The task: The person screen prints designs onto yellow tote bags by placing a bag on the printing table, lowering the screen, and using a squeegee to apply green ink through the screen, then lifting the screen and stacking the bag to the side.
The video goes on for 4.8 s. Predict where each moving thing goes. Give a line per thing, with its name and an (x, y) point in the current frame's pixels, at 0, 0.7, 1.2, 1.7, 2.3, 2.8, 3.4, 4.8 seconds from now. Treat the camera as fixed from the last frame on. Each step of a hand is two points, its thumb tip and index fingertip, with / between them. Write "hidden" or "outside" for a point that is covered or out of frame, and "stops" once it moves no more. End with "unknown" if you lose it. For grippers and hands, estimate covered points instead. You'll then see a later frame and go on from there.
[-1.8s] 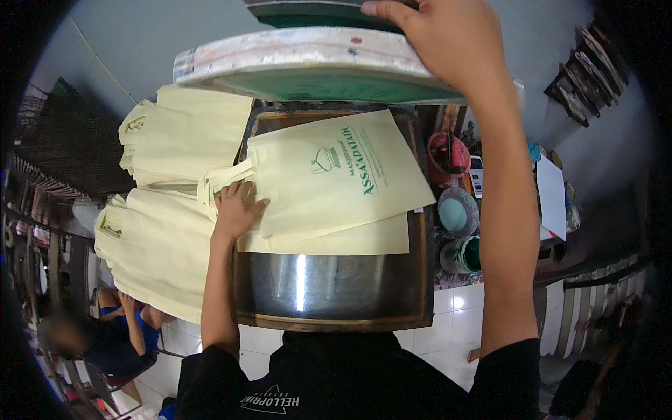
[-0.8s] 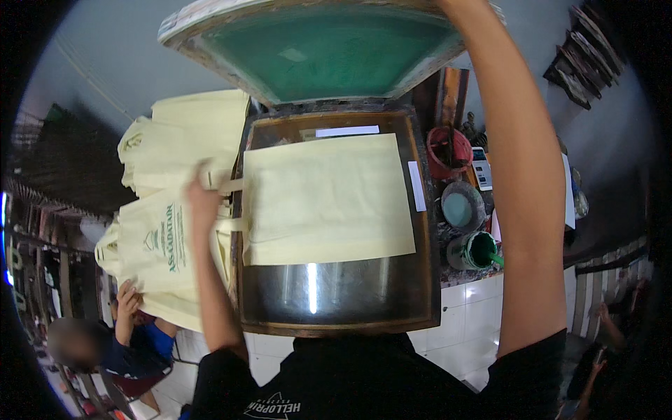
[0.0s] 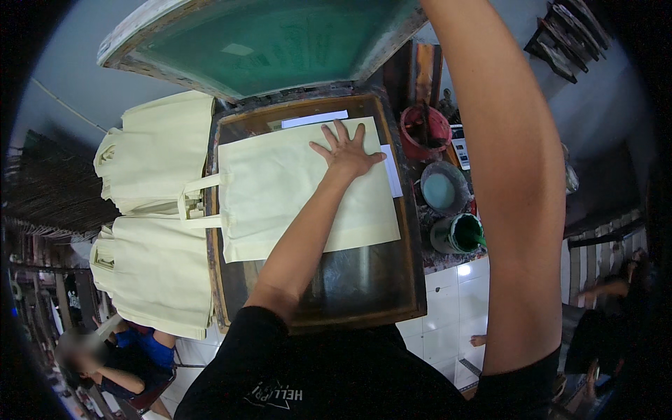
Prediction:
green screen printing frame: (273, 44) (283, 79) (307, 183) (307, 181) (309, 181) (309, 181) (309, 181) (282, 55)
metal-handled squeegee: hidden (231, 35) (311, 230) (312, 250) (288, 105) (285, 122) (295, 204) hidden
yellow tote bag: (307, 191) (227, 200) (227, 200) (227, 200) (227, 200) (227, 200) (227, 200) (292, 188)
left hand: (385, 158)/(358, 126) (346, 144)/(340, 128) (315, 279)/(319, 289) (317, 280)/(318, 294) (304, 287)/(318, 289) (263, 126)/(259, 120) (272, 209)/(266, 203) (238, 210)/(215, 198)
right hand: outside (280, 22)/(319, 13) (328, 230)/(327, 219) (331, 250)/(330, 243) (303, 106)/(309, 97) (296, 126)/(322, 114) (308, 209)/(336, 194) outside

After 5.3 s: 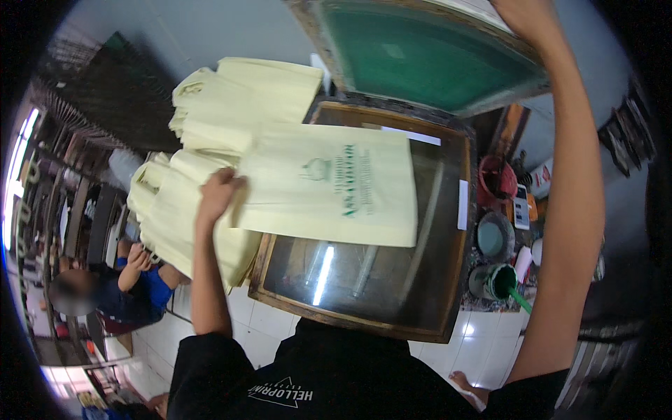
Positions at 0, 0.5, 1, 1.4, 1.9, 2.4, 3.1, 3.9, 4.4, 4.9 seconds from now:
green screen printing frame: (425, 58) (433, 51) (436, 50) (423, 49) (418, 55) (415, 50) (414, 55) (420, 57) (396, 184) (394, 187)
metal-handled squeegee: hidden hidden hidden hidden hidden hidden hidden hidden (388, 224) (377, 255)
yellow tote bag: (326, 184) (164, 190) (124, 211) (124, 211) (124, 211) (124, 211) hidden hidden hidden hidden
yellow tote bag: (250, 100) (250, 100) (256, 101) (244, 103) (351, 192) (368, 194) (377, 194) (379, 194) (303, 175) (303, 175)
left hand: (244, 176)/(236, 175) (253, 162)/(247, 147) (276, 141)/(273, 133) (247, 129)/(247, 119) (415, 266)/(418, 257) (443, 192)/(438, 156) (456, 197)/(448, 156) (460, 195)/(447, 148) (356, 271)/(360, 276) (364, 276)/(362, 289)
right hand: outside outside outside outside outside outside outside outside (406, 239)/(413, 235) (388, 266)/(400, 261)

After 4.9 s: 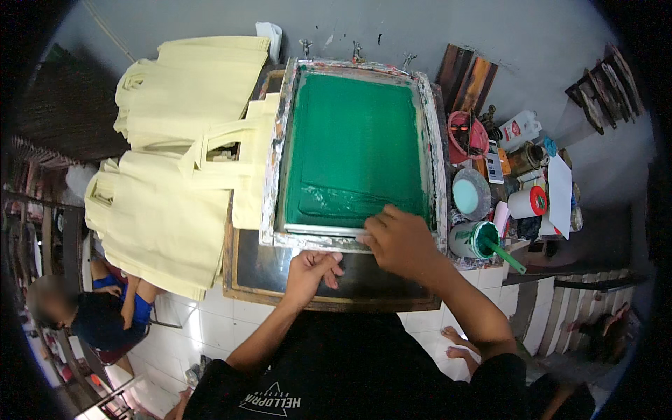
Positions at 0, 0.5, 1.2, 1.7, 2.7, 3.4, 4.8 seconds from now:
green screen printing frame: (355, 152) (355, 158) (354, 159) (354, 159) (354, 121) (371, 21) (373, 12)
metal-handled squeegee: (349, 229) (349, 90) (348, 88) (343, 135) (350, 160) hidden hidden
yellow tote bag: (255, 157) (255, 157) (255, 157) (255, 157) (255, 157) (349, 140) (219, 155)
yellow tote bag: hidden hidden hidden hidden hidden (342, 216) (335, 165)
left hand: (338, 253)/(339, 266) (330, 256)/(337, 261) (328, 89)/(322, 80) (323, 135)/(317, 128) (278, 219)/(179, 157) (273, 166)/(251, 145) (396, 129)/(388, 108)
right hand: (363, 239)/(375, 232) (361, 100)/(367, 92) (356, 96)/(381, 93) (358, 146)/(382, 140) (414, 182)/(421, 165) outside outside

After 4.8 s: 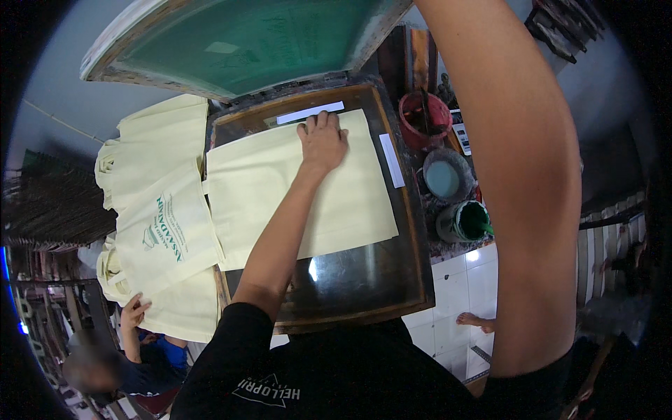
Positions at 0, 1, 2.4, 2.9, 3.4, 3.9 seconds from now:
green screen printing frame: (257, 44) (260, 45) (257, 46) (250, 61) (293, 183) (303, 178)
metal-handled squeegee: hidden hidden hidden hidden (303, 222) (313, 254)
yellow tote bag: (301, 189) (300, 191) (304, 186) (302, 185) (214, 212) (214, 212)
left hand: (349, 136)/(336, 117) (339, 127)/(338, 120) (385, 151)/(352, 116) (389, 138)/(348, 102) (317, 274)/(326, 277) (321, 273)/(325, 290)
right hand: outside outside outside outside (335, 227)/(334, 215) (340, 254)/(346, 246)

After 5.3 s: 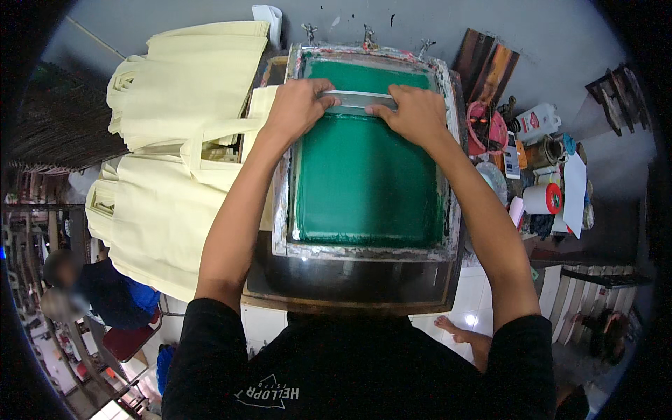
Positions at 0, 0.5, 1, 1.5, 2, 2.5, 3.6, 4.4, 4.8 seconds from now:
green screen printing frame: (366, 155) (366, 155) (373, 154) (394, 63) (386, 7) outside (389, 1) (373, 10) (390, 149)
metal-handled squeegee: (357, 102) (354, 198) (364, 235) outside hidden hidden hidden hidden (385, 189)
yellow tote bag: (257, 113) (257, 113) (257, 113) (364, 146) (335, 136) (193, 205) (133, 320) hidden hidden
yellow tote bag: hidden hidden hidden (362, 216) (362, 216) (362, 216) (358, 160) (342, 161) (262, 162)
left hand: (337, 99)/(329, 90) (328, 200)/(324, 188) (311, 259)/(270, 210) (260, 147)/(245, 127) (258, 159)/(235, 150) (167, 131)/(146, 124) (443, 146)/(426, 103) (430, 124)/(399, 83) (346, 252)/(351, 255)
right hand: (367, 109)/(395, 101) (369, 207)/(398, 195) (401, 242)/(402, 231) (492, 16)/(506, 28) unknown

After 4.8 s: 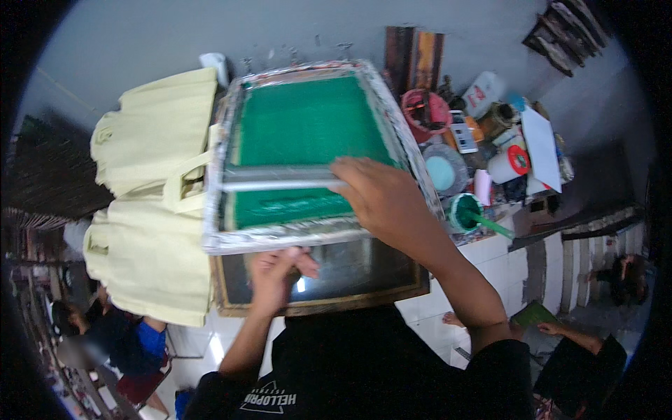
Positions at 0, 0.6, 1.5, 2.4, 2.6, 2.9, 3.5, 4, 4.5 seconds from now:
green screen printing frame: (313, 149) (306, 157) (311, 161) (311, 161) (311, 161) (311, 160) (290, 64) (287, 25) (282, 29)
metal-handled squeegee: (302, 178) (315, 234) (291, 83) (295, 171) (302, 218) (312, 229) (254, 14) hidden hidden
yellow tote bag: (200, 178) (200, 178) (200, 178) (200, 178) (200, 178) (200, 178) (200, 178) (302, 155) (148, 223)
left hand: (294, 247)/(304, 251) (311, 258)/(318, 273) (295, 212)/(304, 204) (273, 176)/(268, 169) (275, 225)/(272, 215) (281, 264)/(251, 223) (182, 168)/(162, 147) (229, 186)/(216, 189) (204, 163)/(189, 151)
right hand: (338, 188)/(339, 169) (346, 234)/(345, 224) (299, 84)/(318, 76) (308, 176)/(336, 162) (318, 219)/(341, 207) (336, 238)/(340, 227) outside outside outside

